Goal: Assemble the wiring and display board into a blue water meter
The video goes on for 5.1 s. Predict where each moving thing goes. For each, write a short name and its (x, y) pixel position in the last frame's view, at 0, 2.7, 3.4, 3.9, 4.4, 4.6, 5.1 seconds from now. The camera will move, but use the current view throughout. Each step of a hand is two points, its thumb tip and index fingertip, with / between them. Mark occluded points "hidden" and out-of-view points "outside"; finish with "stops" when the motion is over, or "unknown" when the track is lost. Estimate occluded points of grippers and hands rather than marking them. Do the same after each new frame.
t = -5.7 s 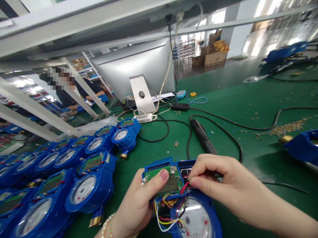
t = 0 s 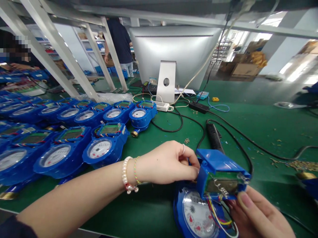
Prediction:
bundle of thin multicolored wires: (221, 217) hidden (205, 197) (207, 200) (212, 203) (208, 199) (204, 200)
left hand: (198, 179)/(195, 178) (196, 158)/(184, 170) (196, 162)/(186, 174) (198, 163)/(187, 173) (199, 167)/(188, 174) (198, 165)/(187, 174) (194, 160)/(188, 177)

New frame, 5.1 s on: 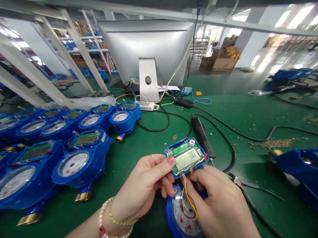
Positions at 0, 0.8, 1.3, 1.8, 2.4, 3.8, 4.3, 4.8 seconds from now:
green LCD display board in blue tray: (186, 157) (183, 155) (185, 157) (188, 159) (187, 160) (192, 167) (193, 166) (196, 168)
bundle of thin multicolored wires: (188, 197) (188, 190) (192, 196) (192, 200) (183, 195) (186, 199) stops
left hand: (176, 158)/(172, 177) (176, 159)/(169, 173) (177, 160)/(171, 173) (180, 163)/(172, 175) (179, 160)/(172, 176) (179, 160)/(170, 180) (190, 191)/(181, 153) (191, 190)/(187, 156)
right hand: (199, 179)/(189, 188) (204, 197)/(194, 200) (175, 165)/(195, 186) (194, 184)/(194, 209) (177, 176)/(193, 191) (193, 179)/(187, 150) (193, 180)/(191, 151) (193, 191)/(192, 148)

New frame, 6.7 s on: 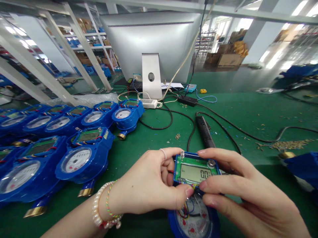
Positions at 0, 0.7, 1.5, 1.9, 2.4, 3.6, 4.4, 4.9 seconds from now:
bundle of thin multicolored wires: (188, 202) (191, 197) (192, 197) (182, 203) (185, 208) (178, 183) hidden hidden
left hand: (192, 195)/(189, 173) (198, 194)/(193, 176) (198, 200)/(196, 175) (193, 188)/(195, 162) (195, 202)/(195, 167) (180, 173)/(183, 161) (196, 201)/(192, 166) (206, 215)/(194, 156)
right hand: (221, 193)/(205, 194) (221, 170)/(203, 197) (218, 177)/(199, 191) (211, 181)/(211, 172) (206, 184)/(195, 147) (197, 180)/(188, 154) (198, 179)/(189, 153) (208, 180)/(195, 143)

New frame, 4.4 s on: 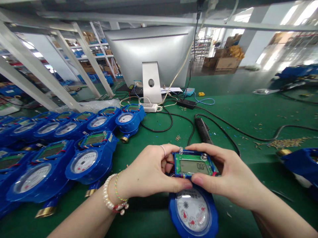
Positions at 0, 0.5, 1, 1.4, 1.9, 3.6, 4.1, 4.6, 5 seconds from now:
green LCD display board in blue tray: (194, 166) (196, 165) (197, 169) (195, 169) (193, 168) hidden hidden (185, 159) (185, 157)
left hand: (194, 191)/(190, 162) (202, 202)/(191, 153) (200, 193)/(189, 155) (198, 194)/(190, 156) (199, 195)/(191, 157) unknown
right hand: (194, 172)/(187, 151) (203, 171)/(192, 142) (197, 173)/(200, 142) (179, 176)/(191, 155) (209, 177)/(195, 187) unknown

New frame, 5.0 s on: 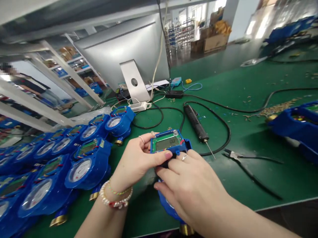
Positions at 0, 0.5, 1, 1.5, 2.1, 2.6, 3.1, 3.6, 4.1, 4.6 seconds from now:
green LCD display board in blue tray: (167, 143) (167, 144) (170, 144) (169, 144) (171, 147) (178, 158) (178, 157) (178, 158) (178, 157) (175, 155)
bundle of thin multicolored wires: hidden (168, 165) (171, 167) (175, 168) hidden hidden hidden hidden hidden hidden
left hand: (169, 156)/(167, 139) (169, 156)/(171, 140) (173, 153)/(172, 141) (170, 154)/(170, 142) (174, 167)/(167, 138) (184, 176)/(168, 143) (185, 174)/(172, 142) (182, 175)/(170, 143) (181, 171)/(169, 142) (179, 166)/(160, 139)
right hand: (165, 183)/(160, 176) (178, 174)/(177, 173) (168, 162)/(168, 168) (186, 176)/(185, 186) (195, 153)/(184, 154) (189, 155)/(181, 155) (183, 152)/(175, 158) (200, 155)/(185, 136) (187, 179)/(172, 137) (180, 176)/(162, 140)

